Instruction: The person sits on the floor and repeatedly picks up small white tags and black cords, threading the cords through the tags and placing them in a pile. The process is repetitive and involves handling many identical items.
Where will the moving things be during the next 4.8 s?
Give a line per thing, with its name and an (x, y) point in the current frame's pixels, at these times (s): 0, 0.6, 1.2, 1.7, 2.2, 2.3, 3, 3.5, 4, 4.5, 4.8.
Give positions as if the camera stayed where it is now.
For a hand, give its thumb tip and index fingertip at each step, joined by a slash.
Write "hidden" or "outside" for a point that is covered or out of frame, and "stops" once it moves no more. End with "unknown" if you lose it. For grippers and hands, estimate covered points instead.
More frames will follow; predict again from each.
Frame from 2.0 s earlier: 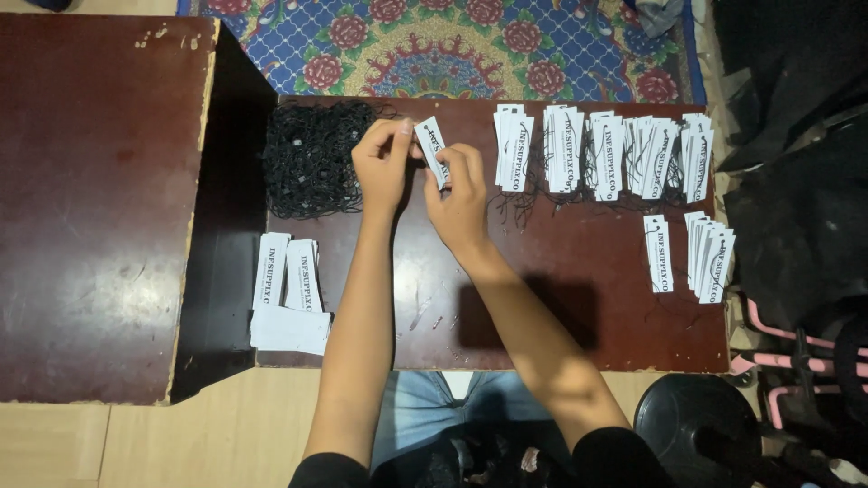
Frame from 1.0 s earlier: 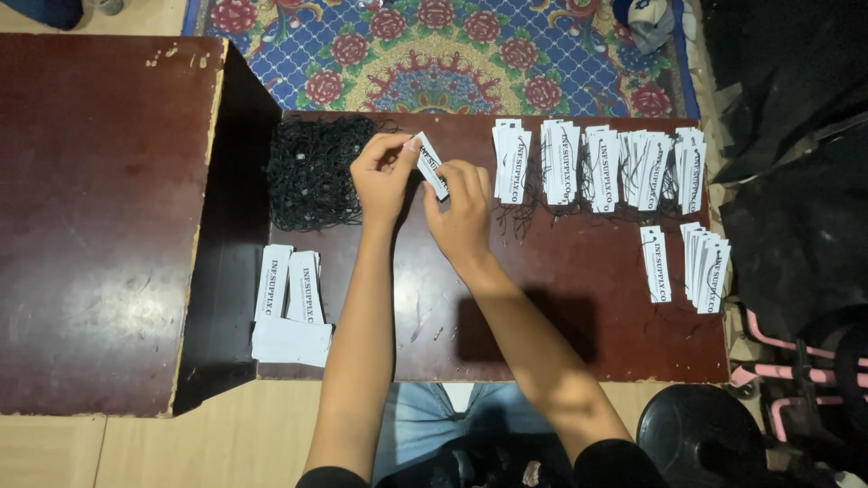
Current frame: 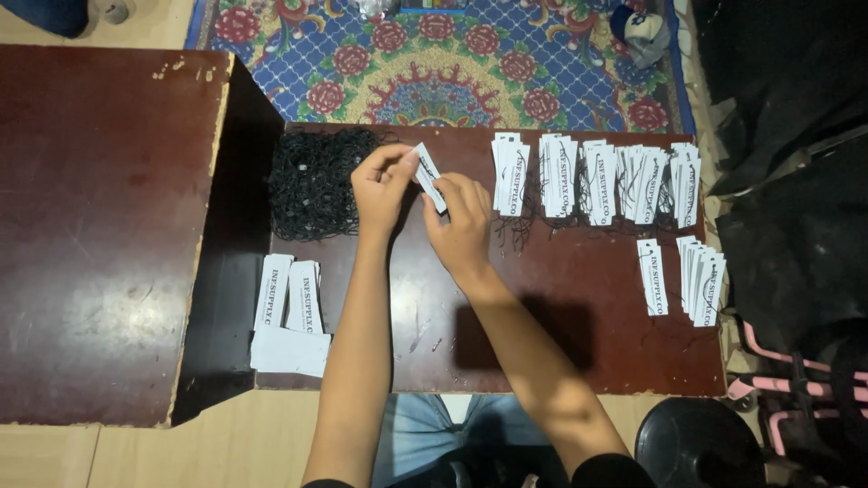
white printed tag: (430, 178) (425, 176) (424, 170) (422, 165) (418, 166) (420, 166) (657, 280) stops
thin black cord: (429, 172) (426, 173) (426, 170) (423, 166) (419, 167) (421, 168) (659, 282) (658, 281) (662, 281) hidden hidden
left hand: (419, 153)/(417, 149) (407, 151)/(403, 146) (401, 150)/(398, 146) (394, 146)/(396, 144) (390, 147)/(392, 144) (390, 146)/(394, 144) (395, 141)/(413, 148) (398, 139)/(417, 146) (380, 142)/(396, 157) (298, 170)/(349, 172) (288, 177)/(345, 171)
right hand: (427, 193)/(433, 185) (442, 190)/(433, 186) (442, 190)/(434, 186) (447, 186)/(434, 185) (424, 189)/(432, 181) (425, 190)/(431, 183) (643, 305)/(661, 302) (650, 303)/(669, 299) (647, 289)/(669, 284) (413, 234)/(412, 213) (384, 212)/(381, 202)

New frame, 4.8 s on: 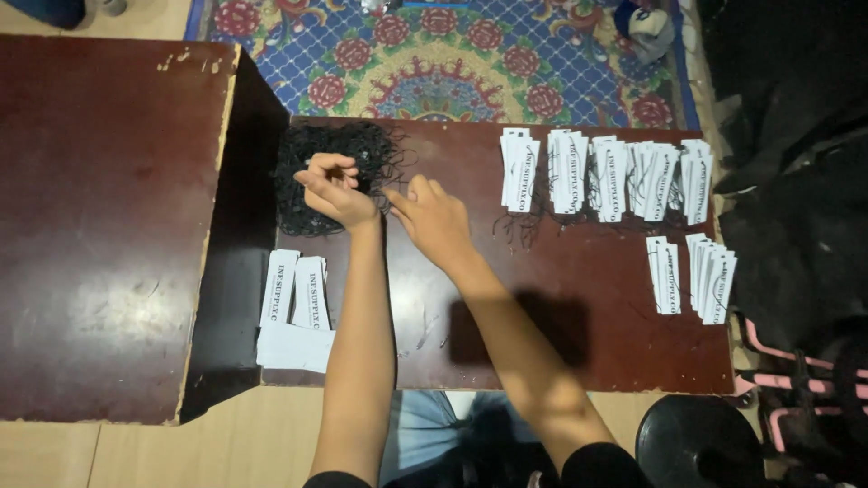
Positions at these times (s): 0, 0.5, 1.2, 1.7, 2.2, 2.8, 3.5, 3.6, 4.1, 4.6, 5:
white printed tag: (311, 293) (311, 293) (311, 293) (311, 293) (311, 293) (311, 293) (308, 295) (307, 293) (331, 237) (449, 184) (452, 179)
thin black cord: (391, 191) (409, 189) (439, 172) (449, 164) (437, 164) (432, 175) (438, 187) stops
left hand: (297, 172)/(353, 166) (329, 151)/(372, 157) (430, 159)/(414, 191) (435, 156)/(436, 152) (435, 158)/(439, 162) (428, 152)/(433, 142) (434, 157)/(434, 152) (433, 158)/(433, 153) (423, 155)/(428, 136) (434, 157)/(442, 146) (440, 160)/(448, 150)
right hand: (392, 208)/(389, 198) (415, 186)/(414, 188) (464, 158)/(457, 160) (484, 158)/(481, 158) (441, 168)/(439, 169) (421, 178)/(424, 178) (313, 281)/(306, 256) (318, 280)/(305, 248) (349, 224)/(349, 214) (446, 179)/(454, 151) (451, 171)/(461, 144)

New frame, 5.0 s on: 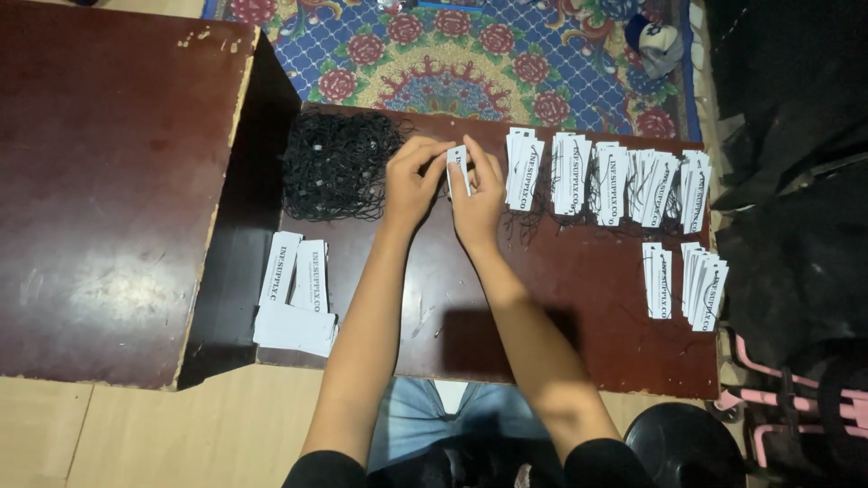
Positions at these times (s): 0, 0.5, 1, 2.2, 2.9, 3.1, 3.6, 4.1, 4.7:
white printed tag: (458, 174) (465, 170) (459, 177) (466, 176) (468, 170) (467, 172) (465, 173) (462, 184) (448, 156)
thin black cord: (446, 174) (449, 167) (442, 169) (451, 173) (454, 170) (453, 172) (460, 159) (465, 160) (447, 155)
left hand: (448, 154)/(456, 144) (454, 157)/(453, 150) (452, 155)/(452, 151) (457, 163)/(456, 159) (455, 158)/(468, 150) (459, 158)/(462, 157) (460, 156)/(461, 154) (465, 160)/(472, 155) (435, 137)/(435, 133)
right hand: (457, 165)/(469, 139) (459, 161)/(464, 146) (450, 169)/(449, 157) (460, 167)/(460, 155) (465, 165)/(465, 147) (466, 168)/(462, 151) (463, 166)/(461, 153) (470, 161)/(469, 162) (446, 187)/(446, 193)

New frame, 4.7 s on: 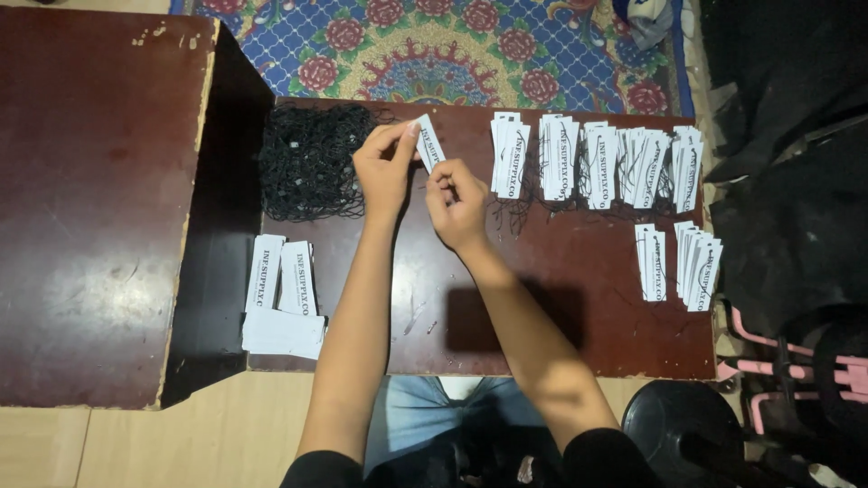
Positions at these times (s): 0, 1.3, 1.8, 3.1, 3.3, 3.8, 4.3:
white printed tag: (431, 148) (624, 242) (660, 264) stops
thin black cord: (431, 146) (627, 246) (662, 263) hidden hidden hidden hidden
thin black cord: hidden (438, 170) (438, 170) (433, 161) (421, 154) (443, 152) (449, 155)
left hand: (418, 128)/(417, 124) (396, 116)/(408, 121) (393, 117)/(405, 122) (360, 119)/(381, 128) (367, 118)/(387, 130) (432, 140)/(443, 138) (451, 157)/(452, 147)
right hand: (431, 180)/(432, 187) (612, 261)/(631, 263) (649, 286)/(670, 292) (437, 197)/(434, 180) (422, 177)/(427, 184) (453, 156)/(448, 161) (459, 155)/(453, 156)

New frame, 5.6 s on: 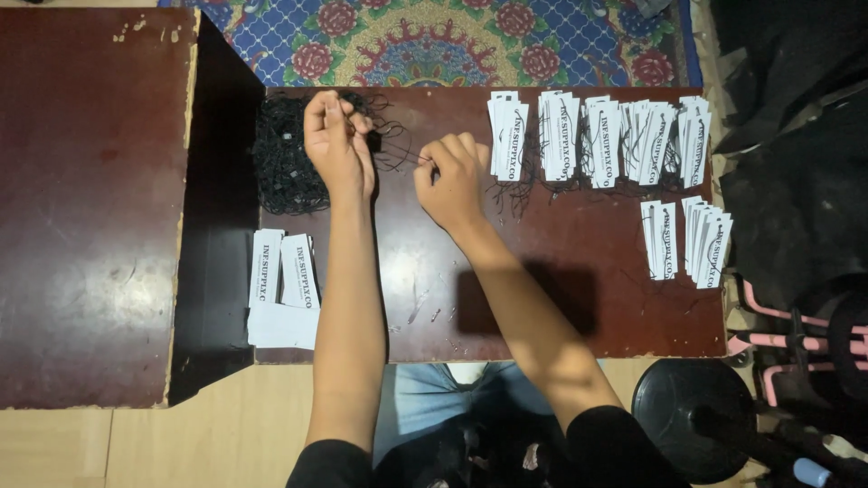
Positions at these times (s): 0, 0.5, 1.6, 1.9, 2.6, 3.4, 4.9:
white printed tag: (298, 271) (298, 271) (305, 232) (451, 146) (447, 159) (445, 158) (446, 169)
thin black cord: (411, 159) (407, 145) (432, 138) (429, 133) (429, 138) (430, 138) (447, 135)
left hand: (330, 102)/(332, 94) (383, 104)/(387, 95) (434, 124)/(427, 127) (428, 119)/(425, 117) (434, 128)/(434, 125) (438, 132)/(439, 127) (440, 132)/(447, 136)
right hand: (430, 161)/(423, 168) (432, 150)/(419, 135) (310, 219)/(312, 197) (456, 138)/(464, 103) (452, 143)/(451, 126) (451, 144)/(445, 126) (455, 135)/(451, 141)

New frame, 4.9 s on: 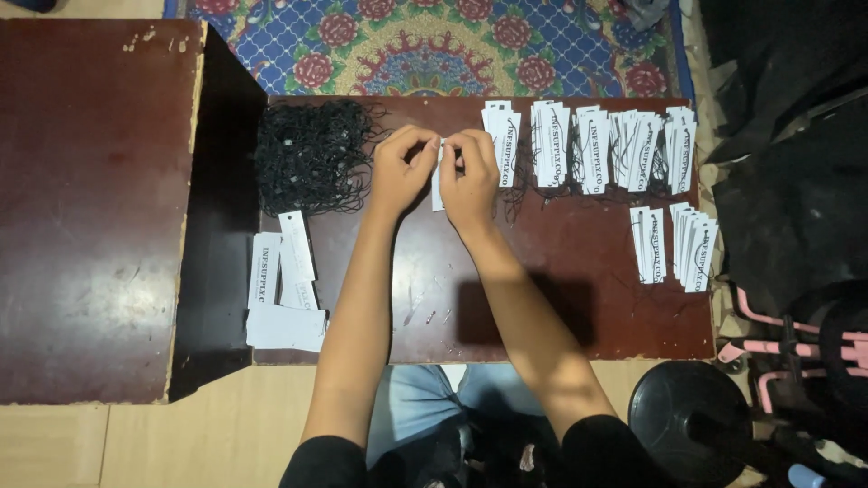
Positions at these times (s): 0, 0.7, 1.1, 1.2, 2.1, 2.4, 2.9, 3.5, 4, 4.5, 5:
white printed tag: (441, 175) (421, 145) (429, 141) (425, 138) (665, 230) (663, 242) (653, 246) stops
thin black cord: (442, 142) (424, 137) (430, 134) (426, 134) (667, 234) (666, 243) (657, 246) (654, 238) hidden hidden hidden
left hand: (435, 140)/(442, 143) (406, 116)/(410, 114) (411, 117)/(413, 113) (403, 114)/(405, 113) (393, 108)/(408, 125) (397, 108)/(410, 126) (396, 108)/(409, 128) (393, 109)/(408, 126) (392, 108)/(408, 127) (362, 109)/(384, 122) (280, 138)/(337, 143)
right hand: (450, 143)/(446, 148) (434, 154)/(433, 157) (418, 159)/(431, 152) (423, 156)/(434, 153) (648, 247)/(663, 248) (653, 258)/(668, 258) (641, 247)/(653, 244) (637, 239)/(669, 227) (544, 204)/(551, 194) (385, 178)/(379, 174) (403, 177)/(401, 149)

